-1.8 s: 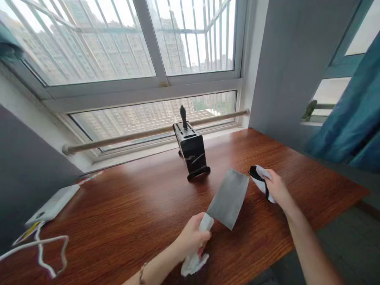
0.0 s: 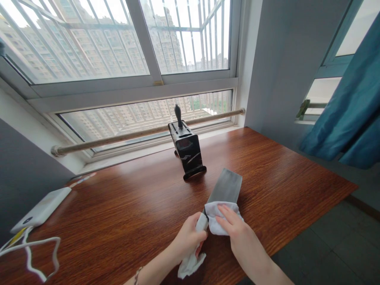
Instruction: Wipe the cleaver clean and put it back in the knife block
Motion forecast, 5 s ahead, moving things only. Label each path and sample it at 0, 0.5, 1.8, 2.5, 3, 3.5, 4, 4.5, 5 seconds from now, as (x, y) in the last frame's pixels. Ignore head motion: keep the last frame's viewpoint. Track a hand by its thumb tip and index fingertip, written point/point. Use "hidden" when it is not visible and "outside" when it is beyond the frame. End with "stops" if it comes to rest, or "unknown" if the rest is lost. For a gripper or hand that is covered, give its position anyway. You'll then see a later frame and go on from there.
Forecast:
steel cleaver with white-wrapped handle: (221, 200) (218, 207) (220, 210) (208, 190) (228, 204) (221, 208) (211, 204) (215, 202) (216, 202)
white and black cleaning cloth: (221, 217) (235, 182) (221, 191) (233, 213) (227, 240) (229, 240) (248, 196) (226, 210) (228, 211)
left hand: (206, 236)/(207, 227) (207, 236)/(208, 225) (207, 237)/(209, 227) (189, 217)/(193, 212) (202, 227)/(203, 218) (214, 243)/(211, 246) (211, 232)/(205, 233) (215, 242)/(210, 240) (213, 250)/(209, 243)
right hand: (232, 227)/(214, 218) (247, 191)/(232, 182) (232, 200)/(218, 190) (236, 206)/(232, 202) (223, 213)/(225, 211) (222, 214)/(225, 218) (262, 190)/(254, 184) (220, 222)/(208, 216) (222, 223)/(211, 221)

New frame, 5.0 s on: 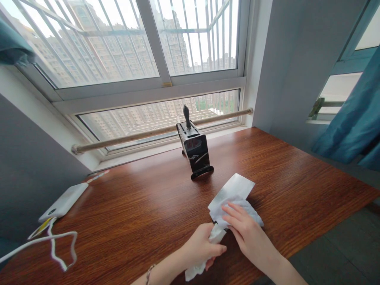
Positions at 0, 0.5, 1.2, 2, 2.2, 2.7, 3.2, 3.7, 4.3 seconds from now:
steel cleaver with white-wrapped handle: (226, 203) (227, 205) (229, 205) (227, 214) (229, 213) (229, 214) (232, 210) (233, 211) (229, 217)
white and black cleaning cloth: (239, 212) (246, 210) (245, 214) (256, 195) (258, 190) (271, 186) (238, 212) (234, 211) (249, 188)
left hand: (224, 251)/(220, 243) (220, 253)/(220, 244) (220, 254)/(221, 245) (219, 258)/(219, 247) stops
right hand: (233, 224)/(221, 221) (244, 218)/(233, 217) (238, 224)/(228, 216) (251, 199)/(244, 193) (258, 193)/(253, 186) (280, 185)/(276, 177) (229, 220)/(220, 217) (227, 222)/(218, 217) (241, 196)/(239, 188)

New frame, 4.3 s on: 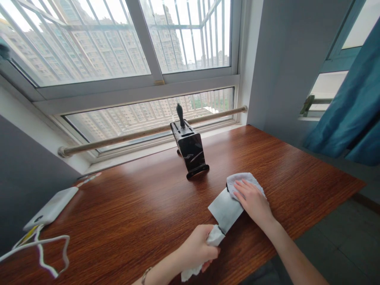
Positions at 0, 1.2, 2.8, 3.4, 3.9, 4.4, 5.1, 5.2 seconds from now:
steel cleaver with white-wrapped handle: (224, 214) (225, 211) (227, 205) (223, 204) (221, 204) (227, 209) (224, 207) (224, 207)
white and black cleaning cloth: (243, 184) (257, 203) (214, 220) (226, 225) (240, 222) (263, 200) (257, 204) (256, 205)
left hand: (216, 255)/(216, 245) (216, 253)/(216, 244) (214, 253)/(215, 251) (217, 248)/(218, 241) (216, 246)/(215, 239) (215, 253)/(215, 244) (216, 250)/(215, 241) (215, 250)/(214, 241)
right hand: (236, 192)/(234, 185) (256, 190)/(260, 190) (215, 219)/(213, 226) (231, 222)/(225, 224) (241, 205)/(236, 205) (267, 183)/(264, 182) (261, 187)/(261, 185) (260, 188)/(259, 186)

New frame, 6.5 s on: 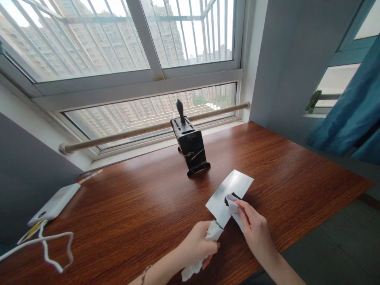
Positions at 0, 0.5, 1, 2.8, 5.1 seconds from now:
steel cleaver with white-wrapped handle: (221, 206) (224, 202) (226, 210) (206, 189) (165, 93)
white and black cleaning cloth: (235, 208) (228, 217) (253, 187) (250, 206) (228, 204)
left hand: (216, 249)/(217, 241) (216, 251)/(218, 242) (216, 254)/(217, 244) (196, 207)/(188, 196) (172, 69)/(169, 75)
right hand: (240, 210)/(235, 204) (235, 219)/(229, 213) (257, 186)/(254, 183) (243, 186)/(239, 184) (216, 190)/(214, 187)

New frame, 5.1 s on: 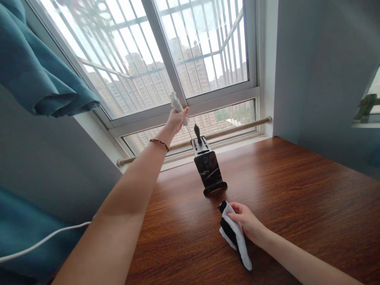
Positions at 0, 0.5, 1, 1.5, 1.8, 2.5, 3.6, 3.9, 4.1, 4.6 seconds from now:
steel cleaver with white-wrapped handle: (185, 123) (189, 131) (193, 138) stops
white and black cleaning cloth: (234, 234) (236, 228) (232, 220) (220, 233) (206, 245) (264, 273) stops
black knife block: (208, 166) (208, 166) (208, 166) (208, 166) (208, 166) (208, 166) (208, 166) (207, 166) (211, 165) (254, 156)
right hand: (226, 215)/(225, 211) (226, 213)/(225, 209) (230, 203)/(228, 202) (232, 199)/(217, 207) (224, 218)/(227, 207) (254, 202)/(251, 208) (231, 206)/(244, 178) (196, 175)/(217, 161) (204, 173)/(223, 159) (249, 164)/(277, 151)

